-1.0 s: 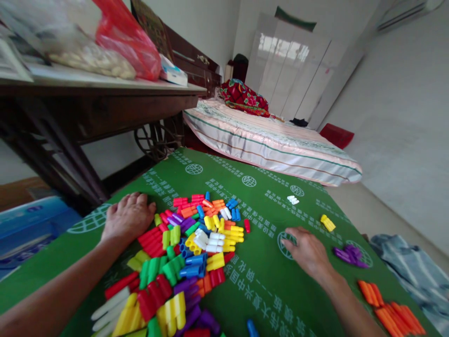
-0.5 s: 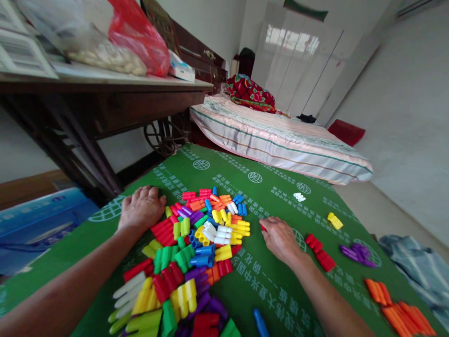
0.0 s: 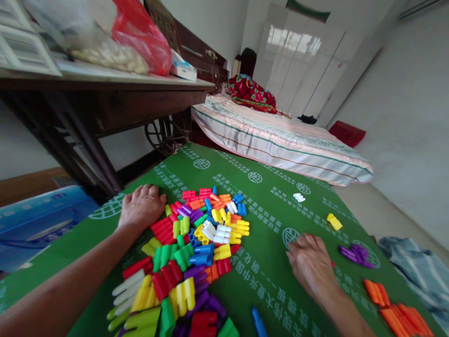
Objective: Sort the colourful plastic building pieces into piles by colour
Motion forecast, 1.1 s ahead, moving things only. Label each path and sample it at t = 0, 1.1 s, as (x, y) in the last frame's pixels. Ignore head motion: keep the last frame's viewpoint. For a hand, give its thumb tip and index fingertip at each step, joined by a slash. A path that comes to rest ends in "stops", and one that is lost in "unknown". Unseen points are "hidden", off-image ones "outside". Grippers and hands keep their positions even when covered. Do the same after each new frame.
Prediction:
bunch of yellow building pieces: (239, 230) (247, 235)
right hand: (292, 250)/(291, 255) (260, 244)/(257, 240)

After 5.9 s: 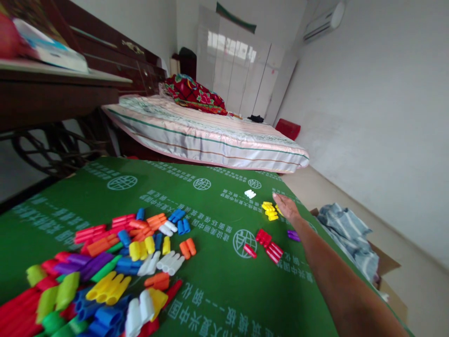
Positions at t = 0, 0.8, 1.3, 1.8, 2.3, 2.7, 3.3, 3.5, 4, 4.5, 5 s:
white building piece: (140, 312) (140, 312) (140, 312) (140, 312) (145, 311) (189, 238) (253, 196) (249, 200) stops
white three-peg piece: (170, 263) (170, 263) (170, 263) (170, 263) (170, 263) (170, 263) (170, 263) (171, 265) (174, 271) (198, 242) (241, 200)
right hand: (274, 195)/(272, 196) (204, 330)/(197, 321) outside outside (206, 334)/outside (211, 286)/(208, 307) (212, 288)/(207, 307) (213, 291)/(209, 311) (213, 290)/(212, 310) (211, 284)/(209, 305) (211, 287)/(207, 305)

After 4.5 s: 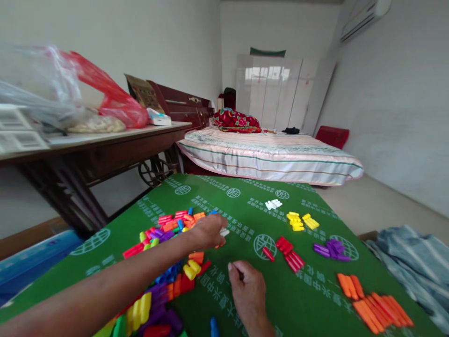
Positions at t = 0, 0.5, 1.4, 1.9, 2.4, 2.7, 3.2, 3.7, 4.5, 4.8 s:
white three-peg piece: (224, 231) (265, 205) (262, 203) stops
white two-peg piece: (193, 247) (193, 247) (197, 247) (200, 247) (254, 215) (265, 209) stops
small white building piece: (206, 225) (206, 225) (206, 225) (206, 225) (206, 225) (206, 225) hidden hidden (259, 204) (269, 203)
left hand: (222, 241)/(223, 234) (267, 205)/(263, 199) (191, 252)/(200, 247) (195, 250)/(202, 246) (256, 220)/(254, 214) (265, 211)/(262, 205) (210, 229)/(212, 221) (209, 233)/(214, 225) (258, 213)/(256, 206) (269, 208)/(267, 202)

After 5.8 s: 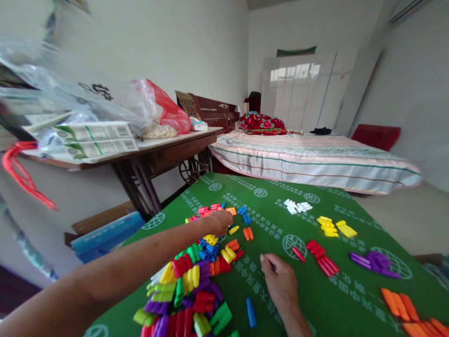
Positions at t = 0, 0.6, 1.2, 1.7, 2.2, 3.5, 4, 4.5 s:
handful of yellow pegs: hidden hidden hidden hidden (233, 228) (353, 214) (345, 224) (339, 223)
left hand: (222, 233)/(230, 229) (239, 234)/(239, 227) (233, 231)/(240, 224) (233, 230)/(240, 218) (228, 233)/(233, 229) (350, 222)/(350, 216) (351, 220)/(343, 212) (335, 207)/(328, 204)
right hand: (264, 256)/(262, 270) (264, 254)/(263, 270) (265, 252)/(262, 264) (265, 251)/(262, 263) (265, 251)/(262, 264) (261, 254)/(256, 253) unknown

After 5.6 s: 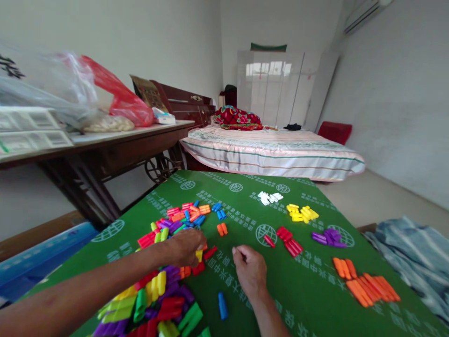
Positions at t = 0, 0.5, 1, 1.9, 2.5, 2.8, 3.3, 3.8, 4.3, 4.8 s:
yellow two-peg piece: (199, 254) (276, 213) (295, 205) (292, 208) (292, 208) (292, 208) (292, 208) (292, 208) hidden hidden
orange building piece: (200, 244) (200, 244) (200, 244) (200, 244) (212, 241) (229, 230) (233, 225) (272, 248) (341, 289) (334, 302)
orange two-peg piece: (222, 229) (222, 229) (222, 229) (222, 229) (222, 229) (230, 229) (234, 226) (274, 249) (343, 290) (342, 310)
left hand: (194, 265)/(200, 252) (281, 215)/(274, 212) (300, 205)/(291, 200) (185, 251)/(188, 247) (212, 240)/(214, 235) (226, 232)/(228, 226) (233, 228)/(233, 225) (338, 292)/(335, 283) (347, 309)/(334, 297) (115, 278)/(122, 269)

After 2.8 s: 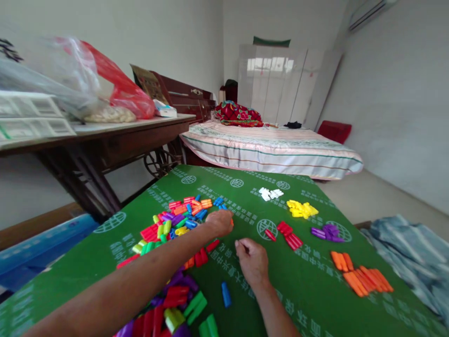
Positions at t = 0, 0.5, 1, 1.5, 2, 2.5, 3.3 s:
orange building piece: (230, 224) (234, 219) (273, 241) (339, 279) (333, 291) stops
orange two-peg piece: (232, 223) (236, 220) (275, 242) (341, 280) (340, 299) stops
bunch of red pegs: (213, 245) (213, 245) (213, 245) (213, 245) (213, 245) (213, 245) (201, 262)
left hand: (228, 226)/(230, 220) (235, 221)/(235, 218) (336, 282)/(333, 274) (345, 296)/(333, 286) (121, 267)/(127, 259) (111, 290)/(117, 279) (111, 295)/(116, 281)

